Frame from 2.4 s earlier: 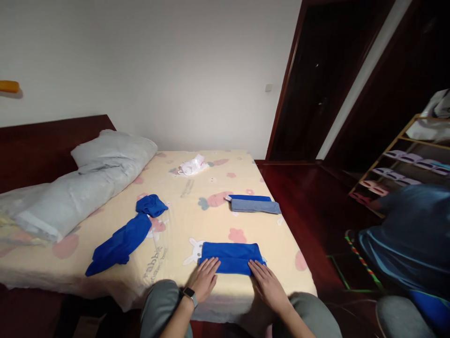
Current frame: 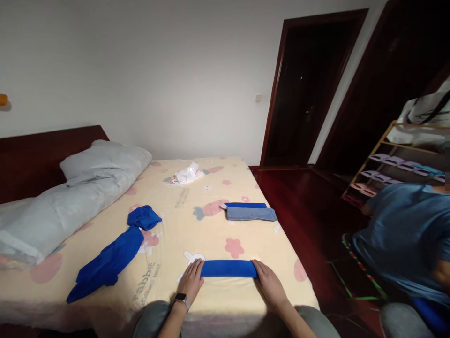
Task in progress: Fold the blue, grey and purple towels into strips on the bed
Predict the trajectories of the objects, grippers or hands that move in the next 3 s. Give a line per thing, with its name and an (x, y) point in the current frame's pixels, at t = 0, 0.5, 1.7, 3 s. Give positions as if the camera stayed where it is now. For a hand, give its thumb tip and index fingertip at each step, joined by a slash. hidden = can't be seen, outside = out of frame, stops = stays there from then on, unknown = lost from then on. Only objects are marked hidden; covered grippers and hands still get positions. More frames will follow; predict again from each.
left hand: (197, 278)/(205, 261) (197, 275)/(205, 261) (198, 276)/(204, 261) (198, 268)/(209, 257)

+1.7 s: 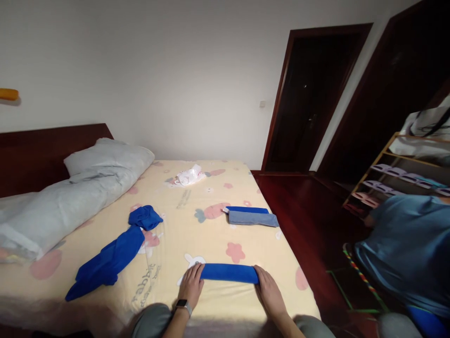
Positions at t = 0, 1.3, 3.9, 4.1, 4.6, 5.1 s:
blue towel: (229, 272) (233, 271) (251, 212) stops
blue towel: (145, 217) (145, 217) (207, 281) (208, 291) (211, 285) (216, 303)
left hand: (199, 279)/(205, 264) (198, 272)/(210, 261) (220, 313)/(226, 310) (226, 325)/(228, 307) (212, 290)/(217, 290) unknown
right hand: (259, 281)/(254, 266) (261, 276)/(253, 261) (258, 302)/(262, 309) (228, 307)/(228, 312) (214, 297)/(215, 294) (247, 281)/(248, 285)

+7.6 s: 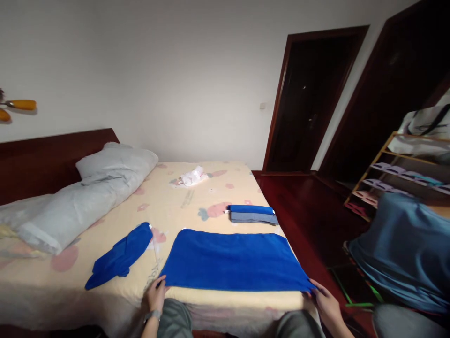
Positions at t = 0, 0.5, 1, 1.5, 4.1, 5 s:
blue towel: (233, 261) (232, 268) (235, 265) (234, 263) (195, 259) (236, 259)
left hand: (164, 280)/(165, 277) (160, 282)/(161, 277) (182, 231)/(180, 233) (206, 243)/(208, 241) (158, 284)/(159, 287) (189, 239)/(188, 238)
right hand: (310, 286)/(311, 281) (312, 280)/(310, 283) (280, 232)/(281, 235) (283, 236)/(284, 236) (188, 224)/(186, 227) (278, 243)/(276, 240)

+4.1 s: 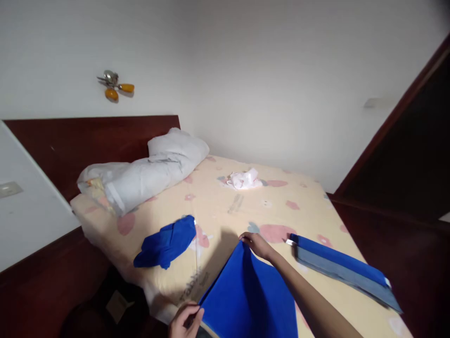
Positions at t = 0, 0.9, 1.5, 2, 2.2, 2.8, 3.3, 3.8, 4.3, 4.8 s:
blue towel: (252, 299) outside (309, 318) (311, 336) (315, 337) outside (314, 330) (314, 335) (312, 333) (316, 337)
left hand: (203, 310)/(202, 310) (278, 297)/(270, 288) (276, 248)/(273, 250) outside outside outside (261, 337)/(259, 335) outside outside outside
right hand: (243, 238)/(239, 241) outside (347, 283)/(342, 283) unknown

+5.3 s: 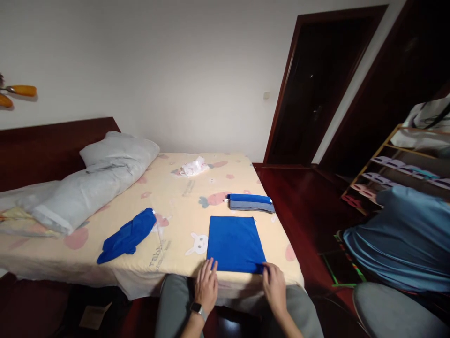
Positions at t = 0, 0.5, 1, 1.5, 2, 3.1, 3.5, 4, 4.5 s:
left hand: (215, 277)/(219, 262) (216, 277)/(218, 261) (206, 270)/(214, 265) (201, 273)/(209, 267) (205, 266)/(207, 260) (206, 263)/(206, 262) (204, 264)/(205, 263) (219, 276)/(224, 266) (216, 275)/(219, 260)
right hand: (263, 270)/(260, 264) (253, 278)/(247, 263) (270, 276)/(258, 263) (269, 282)/(261, 273) (267, 270)/(264, 267) (267, 267)/(265, 266) (266, 268)/(265, 268) (254, 269)/(253, 260) (249, 281)/(242, 264)

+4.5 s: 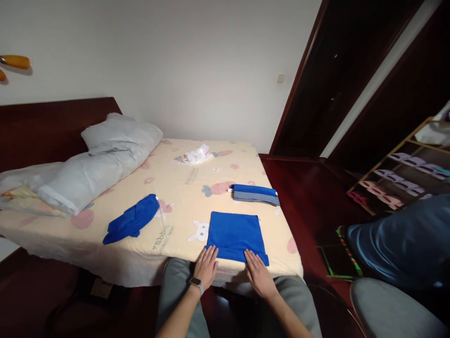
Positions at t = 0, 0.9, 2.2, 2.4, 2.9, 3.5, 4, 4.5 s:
left hand: (217, 262)/(221, 248) (203, 259)/(210, 249) (206, 247)/(206, 246) (207, 248)/(208, 242) (223, 260)/(228, 247) (208, 254)/(219, 248) (210, 243)/(209, 238) (208, 240)/(208, 235)
right hand: (249, 269)/(244, 253) (267, 270)/(262, 259) (265, 256)/(266, 261) (267, 256)/(268, 253) (249, 264)/(243, 250) (268, 264)/(257, 253) (264, 251)/(262, 250) (265, 249)/(265, 246)

